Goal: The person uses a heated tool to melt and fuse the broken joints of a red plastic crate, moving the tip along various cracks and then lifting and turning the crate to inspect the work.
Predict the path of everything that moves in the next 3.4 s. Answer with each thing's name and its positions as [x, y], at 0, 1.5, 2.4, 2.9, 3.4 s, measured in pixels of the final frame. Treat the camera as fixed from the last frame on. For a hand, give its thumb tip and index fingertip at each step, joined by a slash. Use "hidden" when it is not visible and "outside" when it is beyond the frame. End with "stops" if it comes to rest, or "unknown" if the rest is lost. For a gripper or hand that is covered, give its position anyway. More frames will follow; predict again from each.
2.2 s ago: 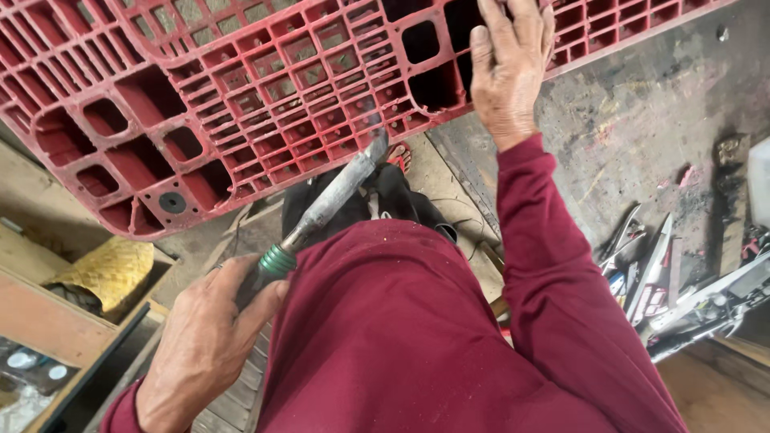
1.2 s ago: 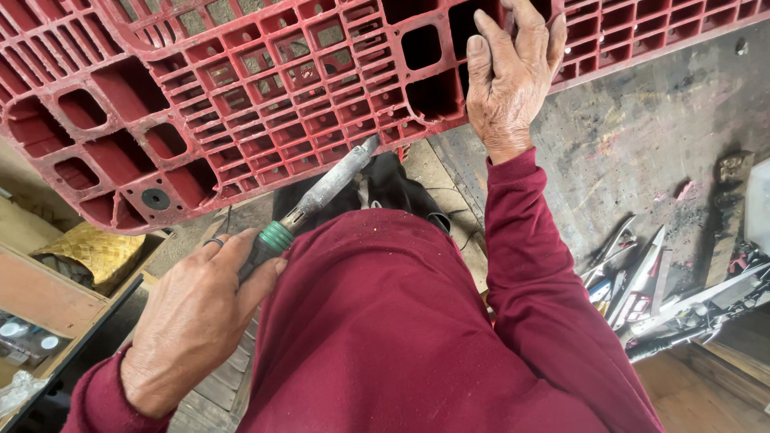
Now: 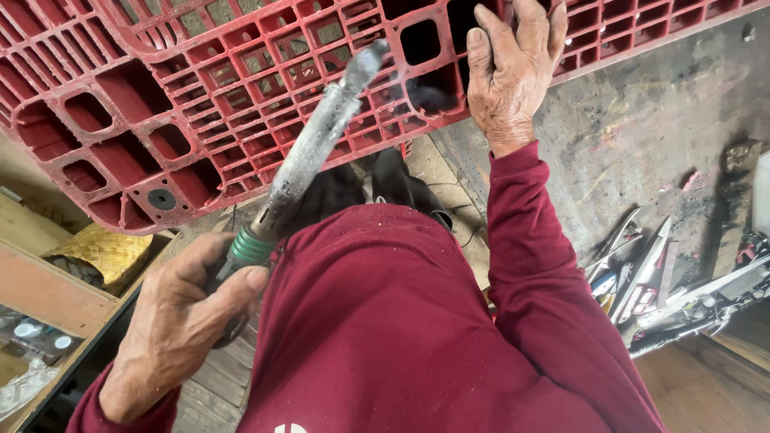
soldering iron with green handle: [274, 210] [300, 205] [310, 188] [311, 191] [315, 194]
left hand: [260, 277]/[256, 264] [284, 246]/[256, 209] [297, 230]/[263, 190] [294, 233]/[263, 193] [300, 235]/[270, 206]

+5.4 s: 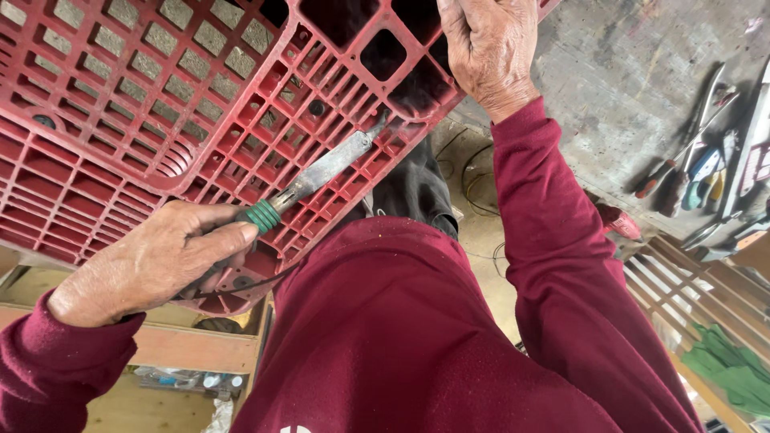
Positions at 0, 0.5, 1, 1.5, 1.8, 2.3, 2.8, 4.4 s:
soldering iron with green handle: [284, 202] [285, 201] [292, 205] [300, 208] [286, 198] [302, 208] [320, 207] [425, 125]
left hand: [254, 229]/[232, 264] [254, 229]/[238, 266] [261, 237]/[260, 259] [290, 243]/[278, 249] [270, 243]/[260, 263] [301, 252]/[283, 252] [332, 246]/[301, 238] outside

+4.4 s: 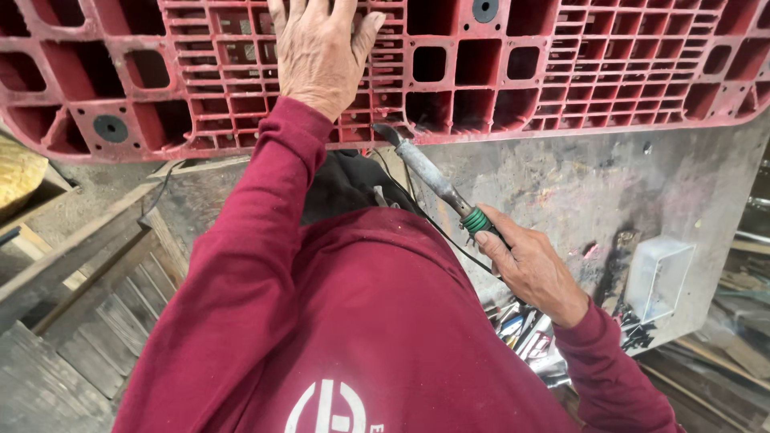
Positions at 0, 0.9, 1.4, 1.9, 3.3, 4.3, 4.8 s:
soldering iron with green handle: [463, 209] [450, 228] [433, 226] [428, 249] [408, 258] [450, 238] [465, 210]
left hand: [378, 17]/outside [376, 36]/outside [375, 38]/outside [378, 36]/outside [381, 50]/outside [381, 42]/outside [380, 43]/outside
right hand: [479, 237]/[473, 207] [454, 278]/[468, 231] [446, 285]/[436, 241] [431, 307]/[441, 264] [419, 305]/[422, 264] [457, 293]/[470, 250] [502, 280]/[483, 227]

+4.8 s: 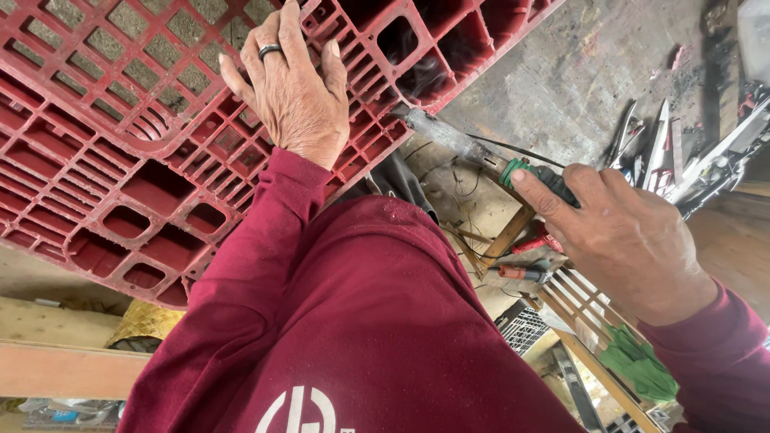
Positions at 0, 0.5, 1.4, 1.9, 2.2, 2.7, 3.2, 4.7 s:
soldering iron with green handle: [492, 162] [484, 168] [488, 179] [482, 191] [491, 206] [485, 207] [522, 195] [493, 177]
left hand: [333, 45]/[287, 2] [332, 45]/[289, 1] [335, 39]/outside [338, 41]/outside [341, 41]/outside [353, 37]/outside [405, 93]/[381, 43] [451, 134]/[457, 77]
right hand: [567, 217]/[517, 173] [568, 210]/[506, 181] [532, 241]/[506, 200] [531, 260]/[502, 211] [518, 262]/[520, 207] [516, 259]/[508, 213] [511, 253]/[508, 219] [475, 228]/[457, 204]

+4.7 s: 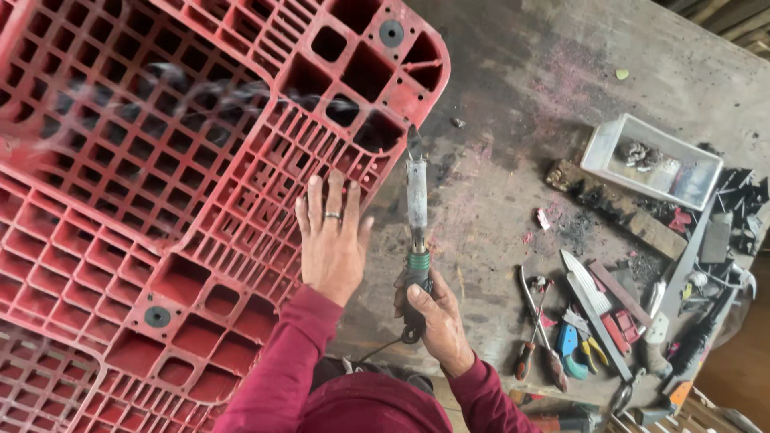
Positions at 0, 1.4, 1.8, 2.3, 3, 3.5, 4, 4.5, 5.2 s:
soldering iron with green handle: [419, 243] [412, 237] [414, 226] [424, 222] [578, 274] [635, 296] [726, 237] [711, 215] [681, 227]
left hand: [371, 222]/[354, 186] [360, 244]/[352, 236] [365, 242]/[350, 238] [375, 233]/[362, 227] [561, 320]/[553, 300] [614, 321]/[603, 312] [703, 287]/[677, 273] [685, 263]/[671, 246] [498, 317]/[489, 295]
right hand: [413, 287]/[404, 273] [404, 281]/[407, 248] [403, 272]/[407, 235] [412, 269]/[411, 239] [553, 317]/[551, 294] [615, 333]/[608, 306] [688, 263]/[692, 246] [651, 244]/[685, 227] [502, 306]/[488, 291]

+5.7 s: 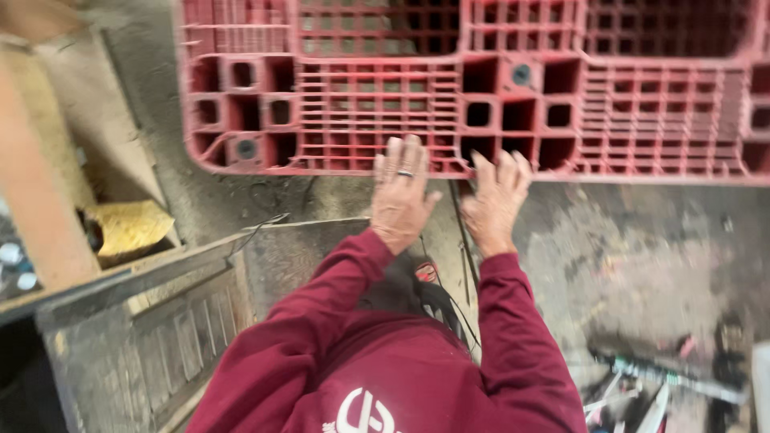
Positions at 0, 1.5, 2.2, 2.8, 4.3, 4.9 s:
red plastic pallet crate: [481, 66] [438, 73] outside [502, 27] outside outside
left hand: [439, 190]/[424, 145] [373, 171]/[348, 125] [244, 128]/[251, 116] [260, 43]/[267, 29] [399, 63]/[365, 63] [389, 29]/[387, 31]
right hand: [474, 188]/[477, 151] [468, 213]/[476, 199] [429, 241]/[430, 241] [436, 187]/[430, 171] [449, 152]/[477, 140] [483, 60]/[496, 45]

